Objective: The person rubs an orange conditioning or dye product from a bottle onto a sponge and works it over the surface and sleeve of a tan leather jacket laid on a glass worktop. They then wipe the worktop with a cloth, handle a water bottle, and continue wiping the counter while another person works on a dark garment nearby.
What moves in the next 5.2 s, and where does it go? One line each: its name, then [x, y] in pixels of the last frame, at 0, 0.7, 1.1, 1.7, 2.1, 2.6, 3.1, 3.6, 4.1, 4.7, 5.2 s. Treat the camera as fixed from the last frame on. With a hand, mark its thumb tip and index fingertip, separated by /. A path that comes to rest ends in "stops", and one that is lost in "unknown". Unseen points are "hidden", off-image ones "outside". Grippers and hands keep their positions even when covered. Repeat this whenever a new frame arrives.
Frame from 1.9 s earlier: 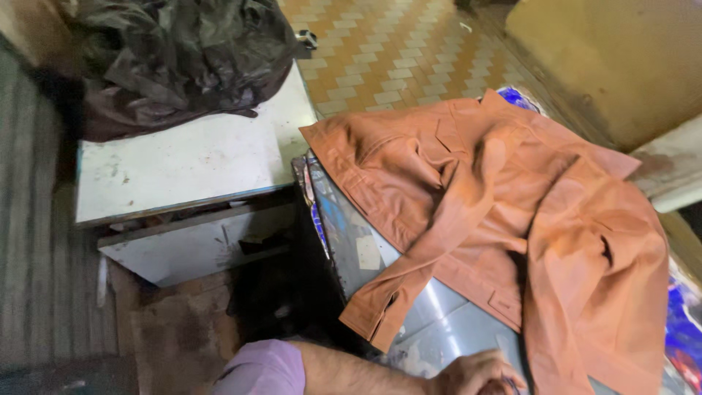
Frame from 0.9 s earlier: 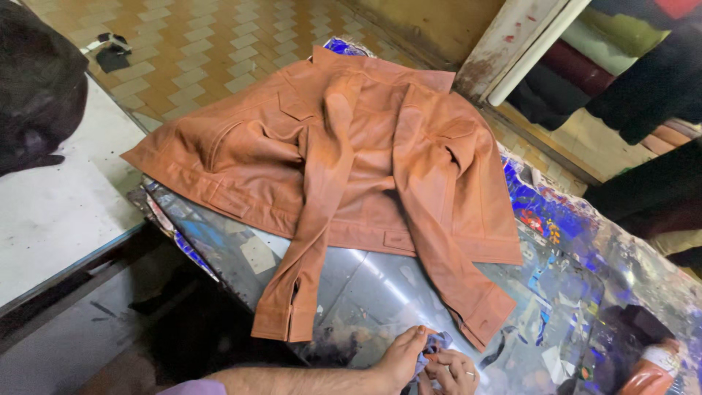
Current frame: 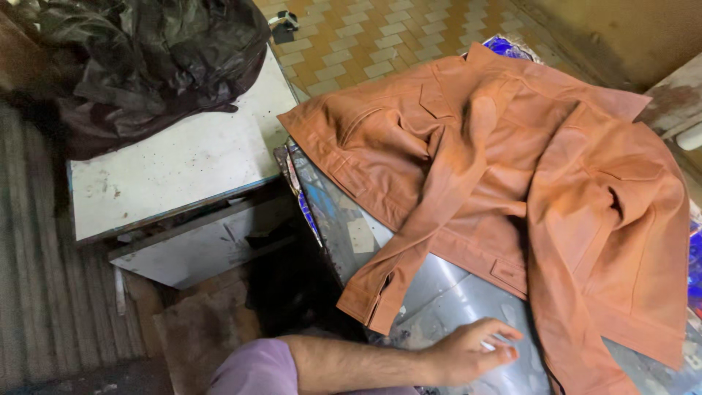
tan leather jacket: [507, 181] [507, 181] [507, 181] [507, 181] [507, 181] [507, 181] [476, 176] [480, 176] [485, 182] [480, 170] [472, 177]
left hand: [507, 357]/[511, 340] [360, 258]/[355, 249] [334, 262]/[327, 251] [347, 222]/[344, 216] [348, 215]/[349, 209] [369, 186]/[369, 189] [362, 158]/[358, 171] [371, 210]/[378, 226] [381, 243]/[380, 254] [378, 285]/[387, 264] [362, 252]/[393, 242]

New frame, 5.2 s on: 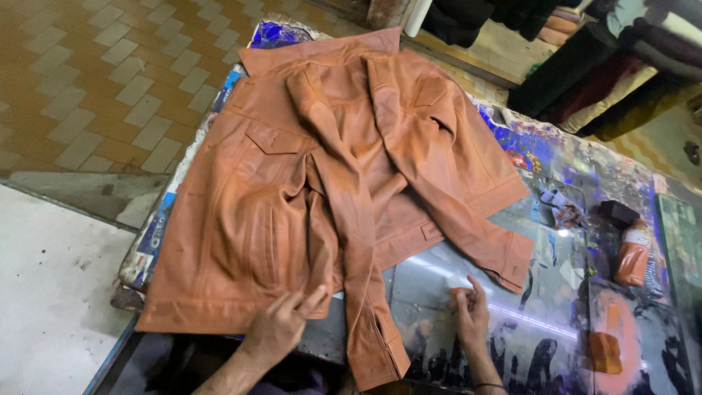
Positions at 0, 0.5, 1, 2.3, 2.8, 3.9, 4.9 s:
tan leather jacket: [340, 181] [352, 196] [371, 199] [32, 146] outside outside hidden
left hand: [301, 314]/[323, 285] [350, 356]/[356, 315] [249, 186]/[208, 170] outside outside outside [332, 267]/[341, 236]
right hand: [460, 293]/[469, 276] [441, 174]/[460, 158] [405, 137]/[443, 106] outside [165, 258]/[128, 247] [260, 244]/[263, 224] [351, 347]/[364, 323]

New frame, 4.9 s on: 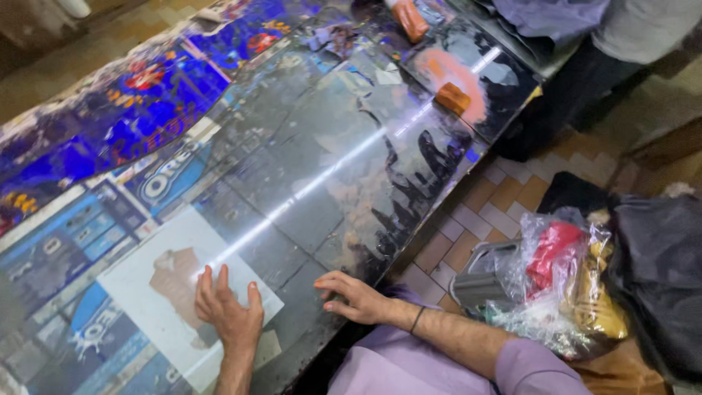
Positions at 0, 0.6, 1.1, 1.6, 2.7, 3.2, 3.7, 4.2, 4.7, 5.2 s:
bottle of orange dye: [407, 16] [407, 16] [407, 16] [407, 16] hidden hidden [375, 147] [431, 198] [430, 190] [428, 187]
orange sponge: [452, 99] [459, 84] [432, 45] [447, 38] hidden hidden [470, 148] [481, 164] [472, 169] [470, 164]
left hand: [252, 288]/[223, 268] [260, 245]/[229, 240] [260, 231]/[231, 229] [315, 151]/[294, 139] unknown
right hand: [329, 308]/[316, 285] [441, 114]/[451, 89] [427, 66]/[417, 64] [439, 59]/[433, 51] unknown

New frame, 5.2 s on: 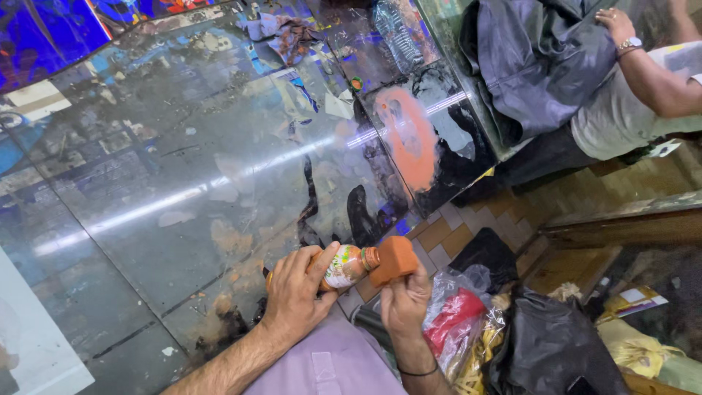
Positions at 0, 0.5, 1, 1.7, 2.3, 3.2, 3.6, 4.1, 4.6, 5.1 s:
bottle of orange dye: [340, 269] [339, 265] [344, 274] [351, 270] [346, 273] [350, 277] [347, 277] [344, 274] [350, 278] [351, 278]
orange sponge: [394, 260] [402, 259] [394, 268] [407, 253] [388, 261] [407, 260] [393, 263] [398, 262] [408, 250] [408, 255]
left hand: [332, 291]/[336, 243] [334, 289]/[338, 240] [343, 294]/[341, 247] [343, 292]/[343, 243] [344, 294]/[340, 246] [355, 299]/[346, 252] [348, 298]/[341, 250] [339, 296]/[335, 247] [341, 300]/[342, 248] [344, 301]/[343, 250]
right hand: [397, 272]/[407, 252] [399, 273]/[419, 251] [392, 275]/[395, 264] [415, 262]/[416, 242] [388, 270]/[385, 259] [403, 272]/[412, 255] [390, 274]/[391, 257] [395, 271]/[400, 254] [404, 264]/[429, 239] [393, 268]/[414, 249]

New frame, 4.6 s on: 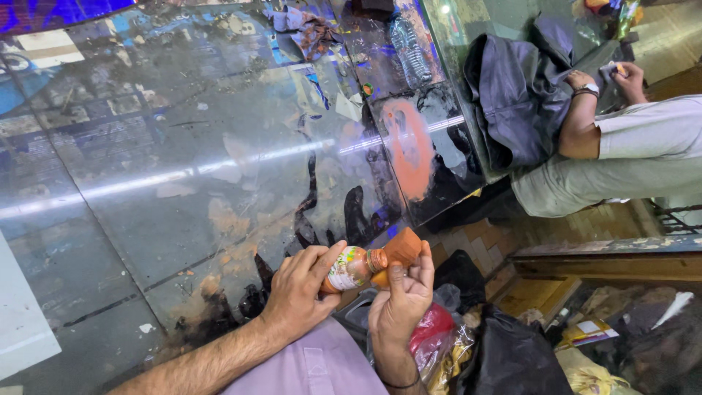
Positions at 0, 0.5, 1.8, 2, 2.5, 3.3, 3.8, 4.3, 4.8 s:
bottle of orange dye: [347, 270] [347, 270] [342, 278] [343, 276] [344, 272] [342, 284] [345, 291] [349, 282] [351, 255]
orange sponge: [401, 251] [401, 256] [390, 260] [399, 255] [394, 257] [405, 264] [415, 263] [421, 253] [407, 229]
left hand: [332, 292]/[342, 241] [335, 294]/[342, 242] [339, 302]/[342, 247] [336, 299]/[342, 244] [336, 297]/[342, 242] [337, 306]/[343, 252] [349, 319]/[353, 258] [349, 312]/[353, 251] [359, 281]/[347, 226]
right hand: [397, 263]/[422, 243] [386, 267]/[407, 251] [394, 275]/[391, 263] [402, 269]/[406, 255] [400, 272]/[403, 252] [395, 273]/[385, 270] [405, 273]/[392, 282] [413, 267]/[401, 270] [410, 237]/[417, 211]

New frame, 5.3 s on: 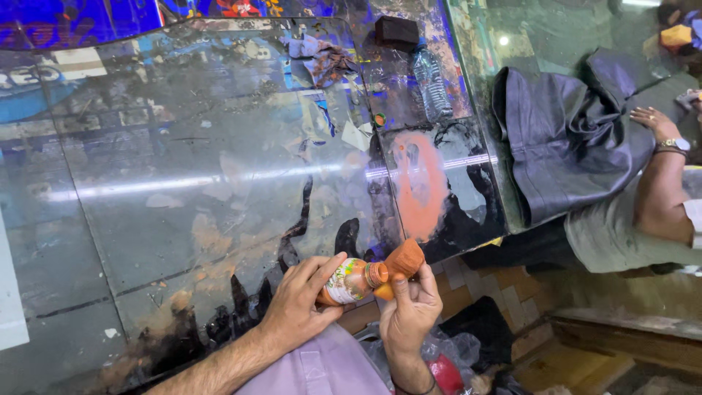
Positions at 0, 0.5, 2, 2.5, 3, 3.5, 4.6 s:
bottle of orange dye: [347, 282] [351, 267] [359, 259] [357, 259] [350, 251] [354, 262] [334, 250]
orange sponge: [403, 262] [405, 245] [399, 235] [395, 233] [411, 235] [424, 257] [412, 255]
left hand: [339, 308]/[342, 254] [341, 295]/[342, 240] [354, 286]/[350, 232] [364, 288]/[349, 232] [358, 278]/[336, 225] [350, 287]/[344, 237] [340, 278]/[324, 230]
right hand: [398, 274]/[411, 252] [397, 255]/[410, 240] [399, 253]/[405, 237] [396, 249]/[400, 237] [414, 241]/[417, 220] [430, 252]/[414, 232] [423, 255]/[411, 235]

